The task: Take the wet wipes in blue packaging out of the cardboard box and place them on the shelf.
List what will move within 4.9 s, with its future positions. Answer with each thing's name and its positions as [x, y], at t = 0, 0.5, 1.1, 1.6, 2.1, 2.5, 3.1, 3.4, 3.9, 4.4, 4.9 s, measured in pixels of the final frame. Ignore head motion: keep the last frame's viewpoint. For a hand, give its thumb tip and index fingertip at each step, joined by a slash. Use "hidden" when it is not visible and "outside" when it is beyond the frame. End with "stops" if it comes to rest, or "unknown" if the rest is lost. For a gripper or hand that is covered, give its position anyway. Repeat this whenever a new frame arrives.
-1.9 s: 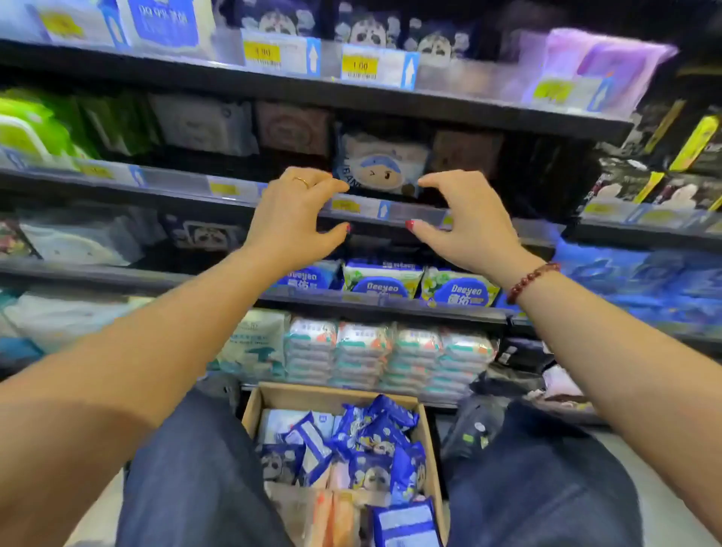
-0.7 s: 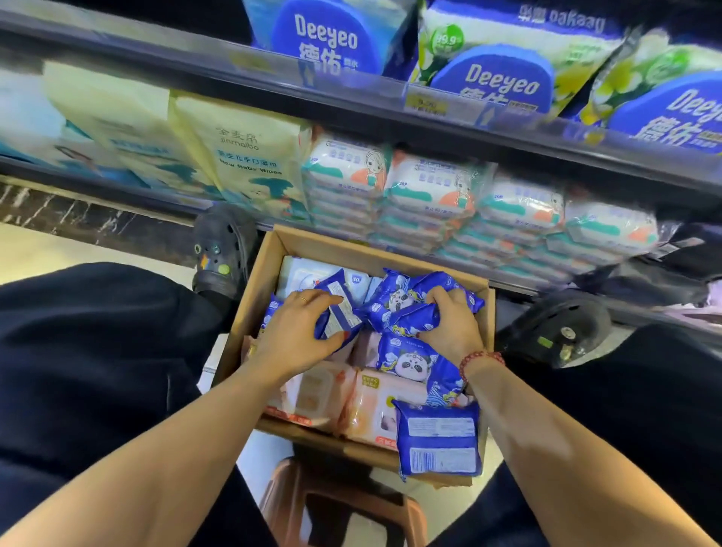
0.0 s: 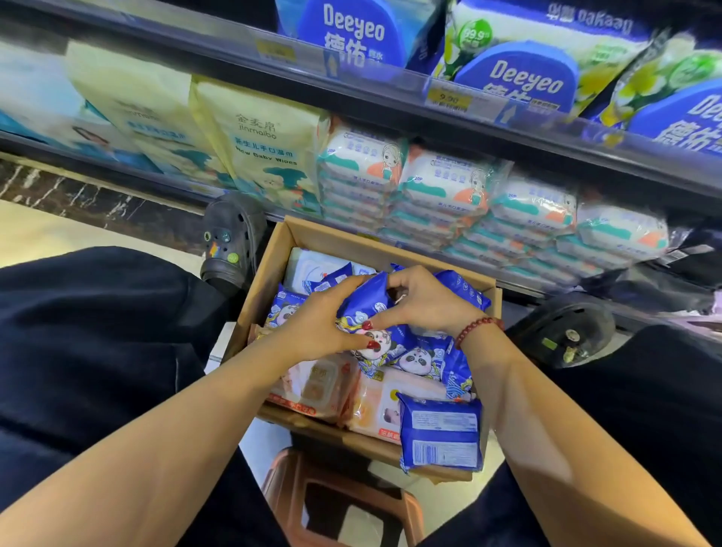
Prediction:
blue panda wet wipes pack: [371, 320] [334, 294] [334, 288] [318, 189] hidden hidden hidden hidden hidden hidden hidden
blue panda wet wipes pack: [460, 290] [449, 290] [438, 290] [502, 192] hidden hidden hidden hidden hidden hidden hidden
left hand: [370, 341]/[373, 279] [333, 303]/[321, 282] [334, 292]/[321, 274] [311, 180]/[249, 104] unknown
right hand: [369, 326]/[366, 309] [452, 309]/[465, 294] [436, 306]/[443, 293] [495, 233]/[502, 193] unknown

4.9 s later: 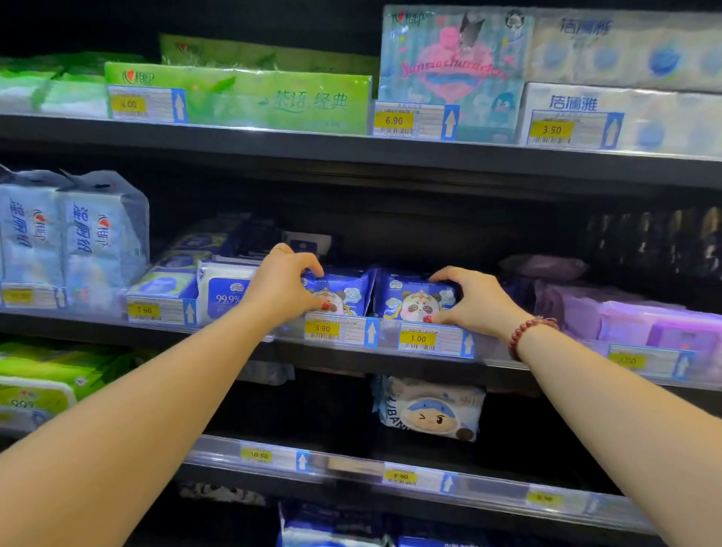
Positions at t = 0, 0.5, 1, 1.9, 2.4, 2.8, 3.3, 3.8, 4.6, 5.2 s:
left hand: [331, 300]/[320, 270] [329, 300]/[323, 278] outside/[353, 499] outside outside outside outside outside outside outside/[326, 536]
right hand: [428, 319]/[429, 281] [429, 307]/[441, 278] outside/[431, 503] outside outside outside outside outside outside outside

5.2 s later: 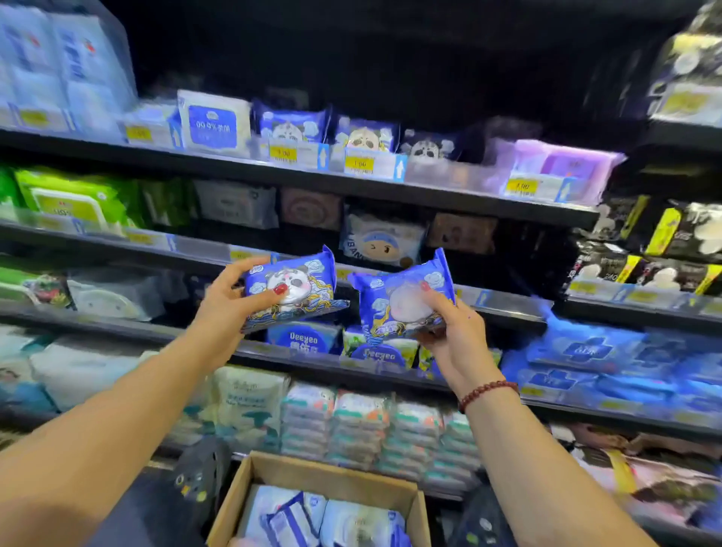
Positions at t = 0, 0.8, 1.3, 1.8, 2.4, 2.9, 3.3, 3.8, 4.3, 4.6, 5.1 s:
blue panda wet wipes pack: [291, 290] [344, 125] [347, 133] [349, 140] [403, 109] [429, 142] [428, 159] [430, 149] stops
blue panda wet wipes pack: [405, 301] [457, 112] [435, 135] [426, 152] [436, 147] hidden hidden hidden hidden hidden hidden
blue panda wet wipes pack: outside outside outside outside outside outside outside outside outside outside [395, 546]
left hand: [281, 296]/[273, 265] [338, 122]/[327, 87] [344, 130]/[332, 99] [344, 139]/[335, 107] [402, 108]/[395, 71] [416, 146]/[414, 112] [414, 154]/[411, 124] [395, 165]/[398, 136] [350, 390]/[349, 366] [339, 486]/[335, 459] outside/[322, 519]
right hand: [420, 292]/[420, 295] [485, 82]/[473, 111] [435, 133]/[456, 129] [435, 156]/[447, 126] [424, 105]/[437, 66] [440, 149]/[449, 116] [438, 160]/[444, 135] [448, 170]/[455, 142] [392, 402]/[398, 375] [382, 515]/[393, 482] outside/[396, 530]

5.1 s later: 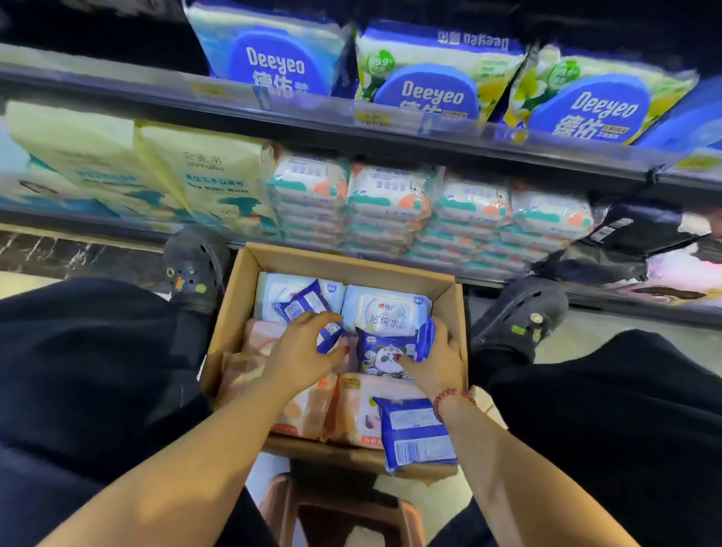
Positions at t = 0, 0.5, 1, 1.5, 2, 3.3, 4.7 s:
blue panda wet wipes pack: [425, 339] [416, 310] [324, 324] [309, 339] [309, 344] hidden hidden
blue panda wet wipes pack: [386, 356] [386, 356] [386, 356] [382, 346] [373, 349] hidden hidden
left hand: [345, 350]/[341, 320] [348, 329]/[343, 297] [344, 324]/[329, 294] [302, 329]/[300, 316] [305, 334]/[303, 323] unknown
right hand: [402, 355]/[426, 323] [417, 321]/[435, 292] [349, 357]/[338, 310] [377, 355]/[397, 321] [365, 360]/[372, 331] unknown

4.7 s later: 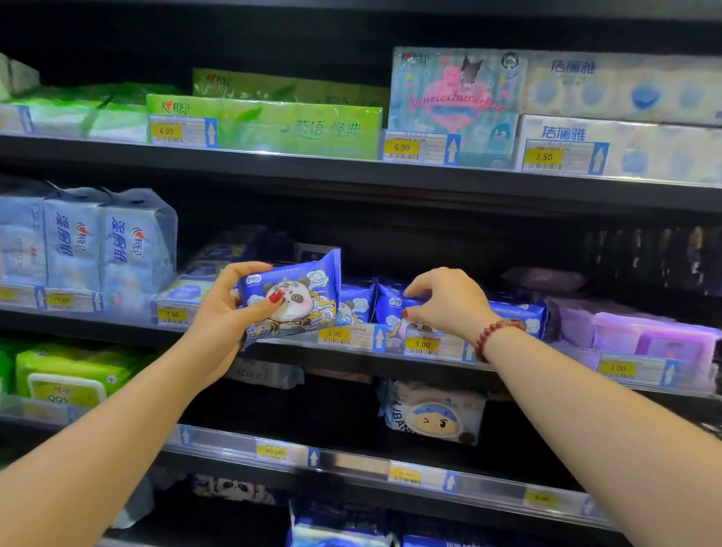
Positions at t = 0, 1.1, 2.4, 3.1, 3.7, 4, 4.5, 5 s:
blue panda wet wipes pack: [291, 299] [338, 288] [340, 307] stops
blue panda wet wipes pack: [408, 317] [436, 319] stops
left hand: [280, 297]/[272, 271] [324, 299]/[320, 257] [311, 305]/[315, 282] [312, 319]/[312, 291] outside outside outside outside
right hand: [402, 305]/[402, 287] [342, 296]/[360, 265] [353, 304]/[356, 286] [374, 316]/[377, 286] outside outside outside outside

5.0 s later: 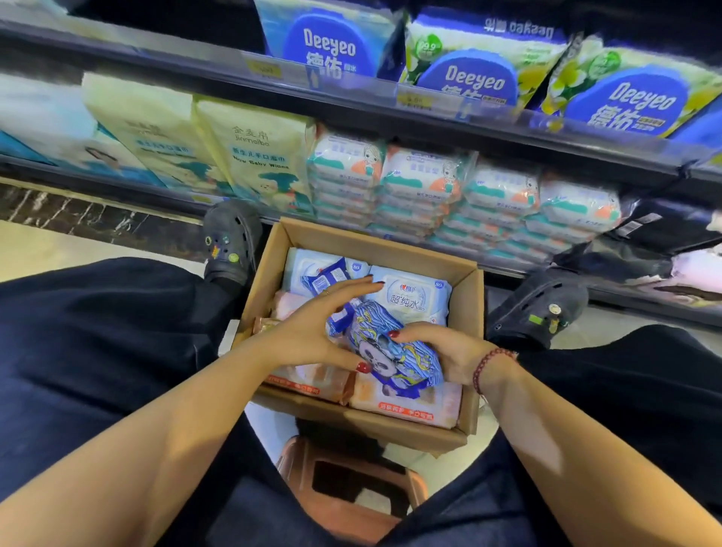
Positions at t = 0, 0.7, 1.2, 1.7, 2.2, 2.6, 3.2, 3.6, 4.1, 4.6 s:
blue panda wet wipes pack: [391, 350] [291, 290] [261, 288] [260, 278] [304, 117] hidden hidden hidden hidden hidden
blue panda wet wipes pack: [334, 290] [334, 290] [339, 299] [350, 273] [427, 141] outside hidden hidden hidden hidden
left hand: [369, 365]/[382, 288] [290, 297]/[271, 276] [262, 293]/[241, 288] [265, 279]/[242, 274] [321, 132]/[278, 93] outside unknown
right hand: [386, 346]/[377, 344] [347, 278]/[345, 281] [319, 311]/[341, 303] [341, 284]/[349, 266] [461, 111]/[432, 101] unknown

